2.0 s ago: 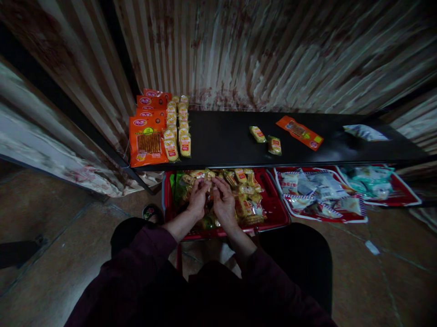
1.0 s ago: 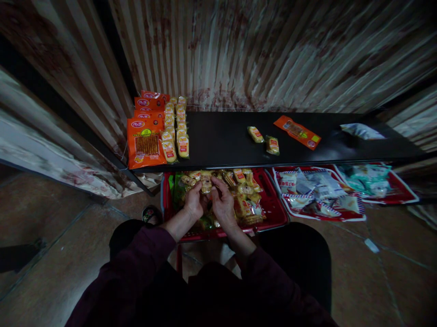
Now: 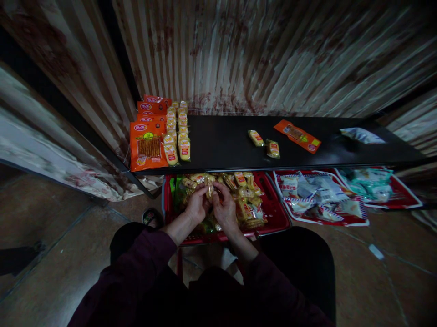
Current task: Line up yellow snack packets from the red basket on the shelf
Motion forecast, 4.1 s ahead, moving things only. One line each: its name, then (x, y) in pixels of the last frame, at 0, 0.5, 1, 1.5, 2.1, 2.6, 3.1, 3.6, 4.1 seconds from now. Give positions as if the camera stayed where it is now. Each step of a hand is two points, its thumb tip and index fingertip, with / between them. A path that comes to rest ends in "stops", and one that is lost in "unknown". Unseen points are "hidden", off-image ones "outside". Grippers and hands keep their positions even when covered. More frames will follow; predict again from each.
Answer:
yellow snack packet: (210, 189) (210, 187) (212, 186) (212, 185) (209, 179) (201, 167) (193, 157) (189, 154) (187, 154)
left hand: (209, 187)/(207, 185) (212, 188)/(206, 187) (210, 188)/(208, 186) (210, 188)/(210, 184) (203, 187)/(205, 180) (195, 176)/(195, 170) (185, 167)/(187, 159) (183, 169)/(184, 154) (183, 169)/(184, 155)
right hand: (216, 193)/(214, 184) (215, 192)/(213, 184) (211, 192)/(214, 183) (213, 192)/(213, 184) (212, 187)/(212, 178) (204, 175)/(204, 166) (195, 164)/(195, 155) (192, 161)/(193, 153) (189, 159)/(191, 151)

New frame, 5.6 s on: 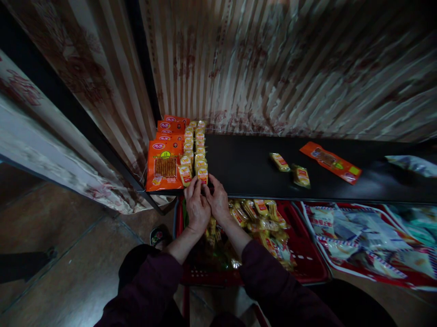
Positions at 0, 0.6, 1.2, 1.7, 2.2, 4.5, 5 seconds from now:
left hand: (200, 196)/(203, 179) (199, 195)/(202, 178) (200, 196)/(202, 180) (199, 197)/(203, 183) (205, 204)/(212, 193) (232, 258)/(235, 244) (231, 249)/(235, 235)
right hand: (205, 185)/(206, 175) (204, 186)/(205, 174) (206, 189)/(207, 177) (207, 191)/(208, 179) (210, 195)/(211, 183) (240, 255)/(229, 252) (239, 243)/(233, 239)

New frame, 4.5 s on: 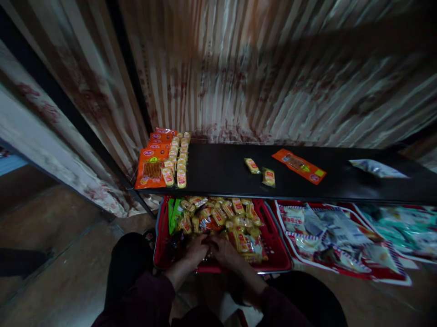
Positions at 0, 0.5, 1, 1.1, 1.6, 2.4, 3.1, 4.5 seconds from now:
yellow snack packet: hidden (206, 230) (211, 211) (212, 211) (213, 208) (212, 209) (209, 211) (209, 215)
left hand: (206, 248)/(211, 237) (205, 240)/(209, 227) (207, 216)/(208, 204) (207, 216)/(208, 203) (208, 215)/(210, 204) (211, 212)/(209, 203) (208, 211)/(208, 205) (207, 214)/(208, 208)
right hand: (211, 244)/(204, 243) (210, 233)/(206, 231) (213, 213)/(211, 206) (214, 213)/(212, 206) (215, 213)/(215, 201) (216, 215)/(214, 201) (218, 213)/(214, 201) (218, 213)/(213, 205)

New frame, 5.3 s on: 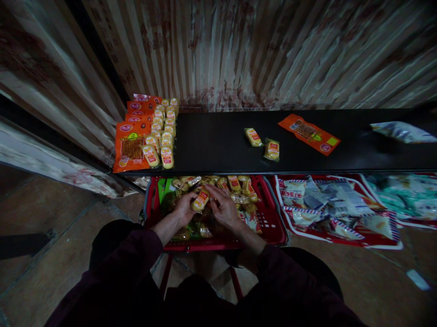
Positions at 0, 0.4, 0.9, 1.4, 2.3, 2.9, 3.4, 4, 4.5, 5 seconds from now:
yellow snack packet: (200, 201) (199, 202) (199, 200) (204, 194) (205, 195) (206, 191) (207, 187) (198, 169) (193, 163) (186, 161)
left hand: (199, 197)/(200, 195) (199, 197)/(201, 196) (193, 188)/(202, 195) (194, 192)/(198, 195) (203, 198)/(202, 196) (202, 201)/(199, 193) (199, 196)/(200, 192) (192, 182)/(192, 176) (188, 177)/(187, 170) (181, 175)/(180, 168)
right hand: (213, 199)/(204, 187) (210, 204)/(203, 189) (208, 203)/(204, 192) (209, 200)/(206, 195) (209, 199)/(208, 196) (210, 198)/(210, 192) (210, 194)/(210, 188) (199, 179)/(204, 172) (194, 173)/(198, 165) (188, 172)/(189, 163)

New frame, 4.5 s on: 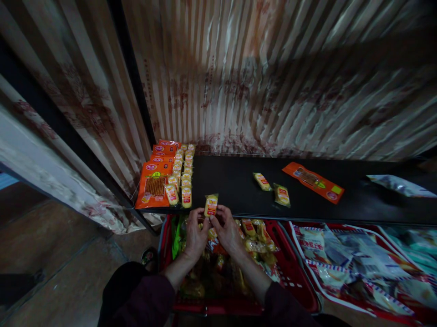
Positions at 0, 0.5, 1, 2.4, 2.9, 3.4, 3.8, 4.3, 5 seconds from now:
yellow snack packet: (211, 205) (204, 203) (191, 202) (187, 198) (186, 195) (185, 193) (185, 193) (184, 195) (182, 191)
left hand: (206, 219)/(205, 212) (200, 216)/(199, 210) (187, 214)/(185, 208) (178, 209)/(177, 199) (177, 198)/(173, 185) (175, 196)/(174, 183) (173, 198)/(174, 182) (175, 197)/(171, 182) (179, 195)/(173, 182)
right hand: (213, 216)/(216, 208) (207, 214)/(207, 205) (193, 211)/(194, 203) (187, 204)/(192, 192) (184, 203)/(192, 188) (184, 199)/(191, 188) (183, 197)/(189, 188) (184, 200)/(192, 188) (185, 197)/(186, 196)

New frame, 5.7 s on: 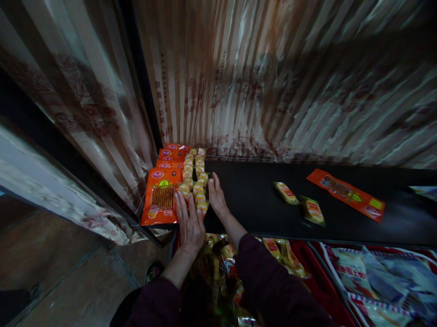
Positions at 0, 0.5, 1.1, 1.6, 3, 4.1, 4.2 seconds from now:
yellow snack packet: (201, 207) (201, 203) (202, 201) stops
left hand: (198, 211)/(191, 193) (198, 206)/(189, 189) (200, 203)/(191, 187) (200, 201)/(190, 186) (203, 199)/(192, 184) (199, 204)/(189, 188) (200, 204)/(190, 188)
right hand: (211, 179)/(212, 173) (209, 176)/(206, 172) (208, 173)/(206, 170) (208, 168)/(207, 165) (209, 167)/(205, 165) (203, 200)/(207, 186) (203, 199)/(206, 185)

